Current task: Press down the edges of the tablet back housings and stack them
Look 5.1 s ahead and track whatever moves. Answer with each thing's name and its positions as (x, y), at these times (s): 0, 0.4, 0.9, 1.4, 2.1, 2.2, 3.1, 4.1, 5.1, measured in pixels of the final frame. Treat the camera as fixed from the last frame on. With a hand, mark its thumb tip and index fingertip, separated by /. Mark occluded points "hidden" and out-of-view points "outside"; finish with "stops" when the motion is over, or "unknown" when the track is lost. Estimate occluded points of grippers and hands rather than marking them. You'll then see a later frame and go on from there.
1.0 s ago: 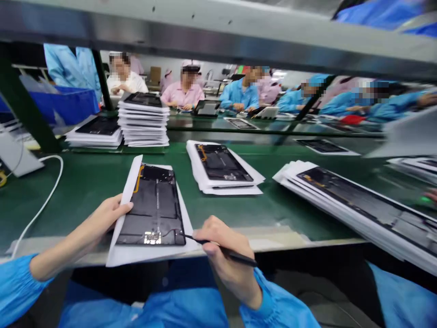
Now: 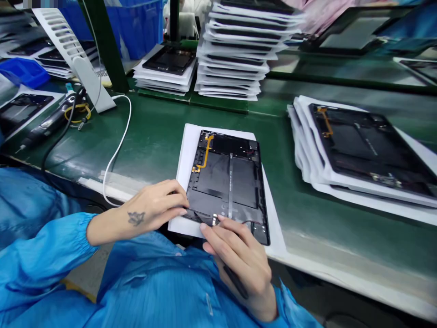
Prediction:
black tablet back housing on white sheet: (228, 185) (229, 184) (230, 184) (231, 183) (236, 183) (235, 184) (234, 183) (214, 177) (217, 178)
black tweezers: (231, 272) (234, 267) (208, 225) (206, 225) (205, 239) (201, 241) (207, 236) hidden hidden
left hand: (182, 209)/(188, 209) (188, 208)/(187, 212) (193, 196)/(191, 203) (193, 201)/(192, 204) (186, 199)/(186, 204) (183, 201)/(184, 205) (172, 216)/(184, 205) (188, 217)/(201, 191) (187, 216)/(201, 192)
right hand: (207, 240)/(197, 227) (215, 241)/(203, 226) (207, 207)/(198, 217) (206, 207)/(200, 221) (209, 217)/(194, 207) (207, 220)/(190, 209) (193, 235)/(193, 200) (204, 214)/(186, 207) (205, 214)/(188, 209)

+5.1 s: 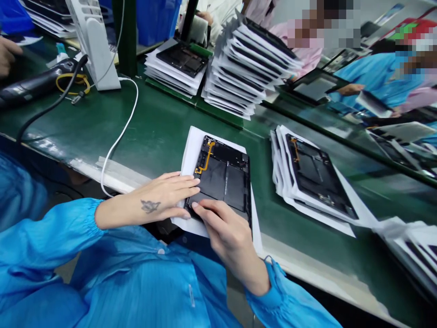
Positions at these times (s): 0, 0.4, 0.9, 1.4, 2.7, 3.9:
black tweezers: hidden hidden (256, 233) (229, 270) (226, 221) (235, 266)
left hand: (188, 214)/(205, 193) (190, 214)/(205, 194) (176, 208)/(189, 192) (175, 209)/(189, 205) (186, 217)/(198, 207) (192, 217)/(205, 210)
right hand: (206, 214)/(191, 207) (201, 214)/(190, 209) (234, 215)/(231, 196) (207, 237)/(201, 228) (208, 209)/(199, 213) (216, 238)/(206, 231)

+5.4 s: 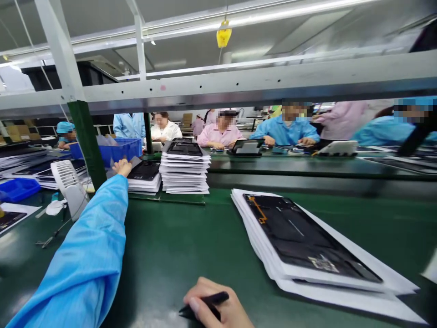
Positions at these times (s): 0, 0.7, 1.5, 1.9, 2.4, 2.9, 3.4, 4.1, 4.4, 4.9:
black tablet back housing on white sheet: (300, 232) (280, 227) (279, 217) (196, 279) (197, 294) (199, 295) (196, 292) (197, 297) stops
black tweezers: hidden (321, 284) (336, 276) hidden outside outside outside outside outside outside

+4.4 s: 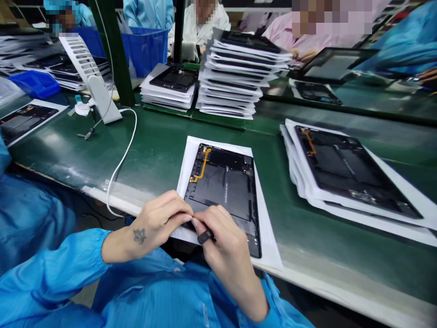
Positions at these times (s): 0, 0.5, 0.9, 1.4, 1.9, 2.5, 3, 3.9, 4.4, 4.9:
black tablet back housing on white sheet: (224, 195) (225, 194) (225, 194) (221, 191) (215, 190) (212, 187) (216, 187) (216, 185) (218, 192) (227, 196)
black tweezers: (204, 236) (196, 251) (193, 249) (210, 238) hidden hidden hidden hidden hidden (269, 300)
left hand: (186, 211)/(191, 215) (178, 213)/(181, 216) (171, 210)/(178, 209) (171, 226)/(180, 220) (185, 228)/(197, 200) (189, 226)/(199, 205) (184, 228)/(196, 203) (185, 227)/(196, 205) (181, 224)/(192, 199) (170, 221)/(187, 217)
right hand: (198, 218)/(192, 228) (205, 227)/(184, 221) (200, 227)/(182, 221) (195, 244)/(192, 208) (208, 227)/(186, 212) (203, 227)/(186, 219) (201, 223)/(187, 220) (193, 227)/(193, 229) (210, 230)/(195, 222) (241, 273)/(216, 252)

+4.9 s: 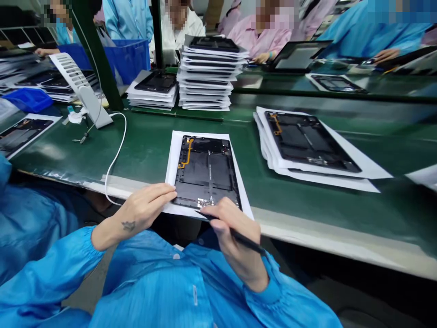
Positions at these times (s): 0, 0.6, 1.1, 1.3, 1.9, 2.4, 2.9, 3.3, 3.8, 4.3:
black tablet back housing on white sheet: (207, 173) (186, 168) (166, 163) (164, 164) (169, 166) (177, 166) (190, 167) (205, 167) (191, 162) (187, 161)
black tweezers: (234, 233) (218, 242) (205, 198) (204, 201) (226, 213) (220, 233) (237, 218) (229, 220) (222, 205) (223, 209)
left hand: (163, 200)/(176, 195) (164, 201)/(179, 196) (177, 207)/(187, 196) (177, 208)/(186, 197) (170, 204)/(181, 198) (188, 205)/(193, 201) (168, 173)/(179, 153) (176, 203)/(192, 202) (173, 201)/(190, 201) (172, 198)/(187, 200)
right hand: (213, 218)/(197, 213) (204, 218)/(192, 211) (190, 192)/(184, 197) (188, 195)/(183, 199) (206, 204)/(200, 207) (202, 216)/(194, 214) (215, 206)/(207, 206) (209, 209)/(201, 209) (207, 197)/(199, 201) (203, 201)/(195, 203)

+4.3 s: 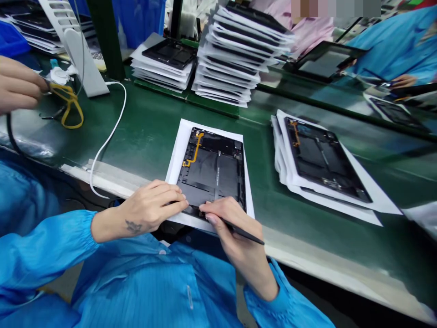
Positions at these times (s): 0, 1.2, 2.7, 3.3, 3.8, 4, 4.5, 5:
black tablet back housing on white sheet: (214, 173) (213, 177) (178, 42) (170, 46) stops
black tablet back housing on white sheet: (324, 158) (324, 158) (324, 158) (309, 152) (312, 151) (322, 146) (238, 163) (214, 180)
black tweezers: (234, 228) (250, 246) (246, 199) (326, 188) (306, 180) (331, 170) outside (224, 261)
left hand: (171, 202)/(188, 206) (167, 184)/(190, 180) outside (268, 127)/(293, 110) (313, 151)/(291, 154) (338, 149)/(306, 156) (259, 160)/(239, 161) (173, 180)/(181, 170)
right hand: (208, 213)/(199, 213) (220, 220)/(212, 221) (242, 192)/(220, 196) (324, 188)/(308, 181) (301, 180)/(305, 171) (312, 168)/(320, 156) unknown

